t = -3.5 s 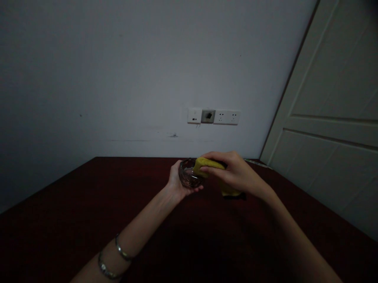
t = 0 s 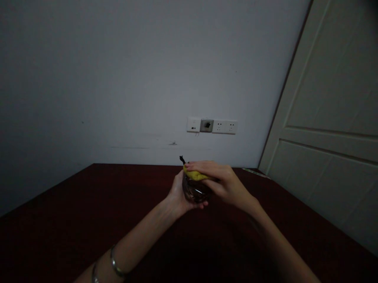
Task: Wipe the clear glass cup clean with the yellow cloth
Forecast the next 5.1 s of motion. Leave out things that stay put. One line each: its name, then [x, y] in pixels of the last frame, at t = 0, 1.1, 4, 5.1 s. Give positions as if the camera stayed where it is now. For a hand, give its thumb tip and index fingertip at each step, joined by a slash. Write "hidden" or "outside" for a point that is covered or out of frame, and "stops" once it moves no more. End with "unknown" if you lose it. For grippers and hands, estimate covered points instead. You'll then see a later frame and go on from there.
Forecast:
clear glass cup: [195, 188] [197, 186] [183, 173] [191, 186]
yellow cloth with black trim: [197, 174] [215, 178] [188, 182] [206, 183]
left hand: [190, 170]/[205, 179] [193, 170]/[211, 185] [179, 170]/[185, 171] unknown
right hand: [201, 178]/[187, 170] [214, 171]/[200, 164] [195, 187]/[178, 179] [216, 190]/[201, 177]

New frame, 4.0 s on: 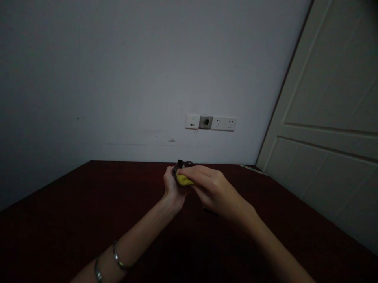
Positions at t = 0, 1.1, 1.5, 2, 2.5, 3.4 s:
clear glass cup: [181, 169] [189, 183] [193, 189] [183, 175] [184, 170] [188, 179]
yellow cloth with black trim: [185, 178] [204, 179] [200, 171] [201, 163] [199, 167] [211, 173]
right hand: [192, 183]/[175, 176] [214, 186]/[198, 174] [208, 192]/[194, 191] [200, 182]/[188, 178] [196, 188]/[185, 183] [220, 176]/[208, 165]

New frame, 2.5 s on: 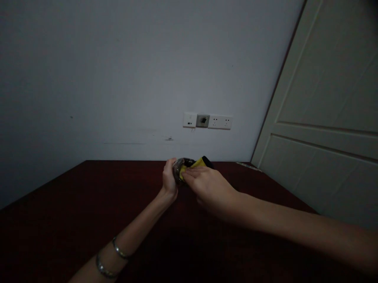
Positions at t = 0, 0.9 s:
clear glass cup: [182, 169] [186, 177]
yellow cloth with black trim: [196, 166] [208, 171]
left hand: [175, 159]/[177, 166] [183, 167]/[193, 172]
right hand: [193, 185]/[183, 181] [216, 174]/[204, 163]

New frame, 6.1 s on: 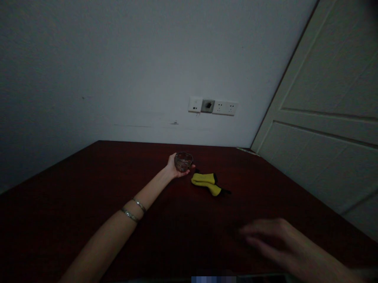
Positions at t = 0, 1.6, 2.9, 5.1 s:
yellow cloth with black trim: [207, 182] [192, 154] [198, 138] [197, 148]
right hand: [250, 239]/[239, 230] [196, 162]/[184, 163] [205, 147]/[194, 142] [194, 146]/[195, 145]

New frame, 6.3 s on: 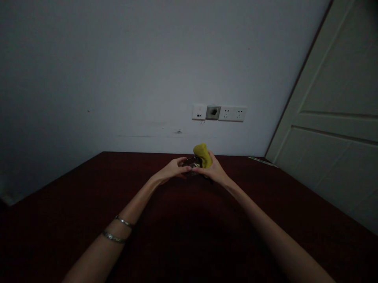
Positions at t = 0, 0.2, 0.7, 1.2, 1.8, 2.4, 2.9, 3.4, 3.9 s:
yellow cloth with black trim: [203, 156] [200, 157] [196, 158] [197, 158] [198, 156] [201, 154] [197, 156] [195, 155] [192, 155]
left hand: [190, 166]/[192, 160] [192, 176]/[195, 163] [194, 175]/[192, 157] [195, 177]/[193, 155] [195, 178]/[194, 154] [195, 178]/[192, 154] [198, 179]/[197, 157] [197, 175]/[195, 155] [196, 167]/[194, 159]
right hand: [194, 169]/[200, 152] [192, 172]/[196, 149] [194, 162]/[192, 151] [197, 154]/[193, 150] [196, 156]/[194, 150] [198, 156]/[196, 149] [196, 154]/[192, 150] [194, 156]/[191, 150] [193, 160]/[188, 152]

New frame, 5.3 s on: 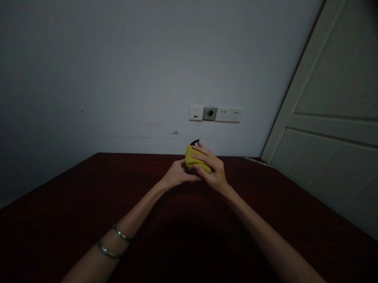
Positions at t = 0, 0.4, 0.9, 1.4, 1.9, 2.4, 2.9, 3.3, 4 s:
clear glass cup: [189, 169] [196, 167] [194, 166] [193, 164] [199, 163] [192, 165] [191, 169] [193, 168] [196, 165]
yellow cloth with black trim: [197, 159] [201, 155] [191, 162] [202, 157] [206, 154] [200, 158] [194, 160] [194, 159] [204, 157]
left hand: [199, 179]/[197, 166] [199, 184]/[200, 162] [197, 176]/[194, 170] [196, 167]/[195, 171] [194, 176]/[195, 166] [197, 179]/[197, 166] [198, 179]/[196, 169] [198, 176]/[196, 169] [190, 169]/[193, 173]
right hand: [195, 167]/[190, 157] [202, 150]/[197, 150] [192, 169]/[187, 161] [194, 170]/[196, 147] [197, 162]/[198, 148] [195, 158]/[193, 150] [196, 163]/[190, 157] [199, 159]/[191, 154] [192, 170]/[196, 149]

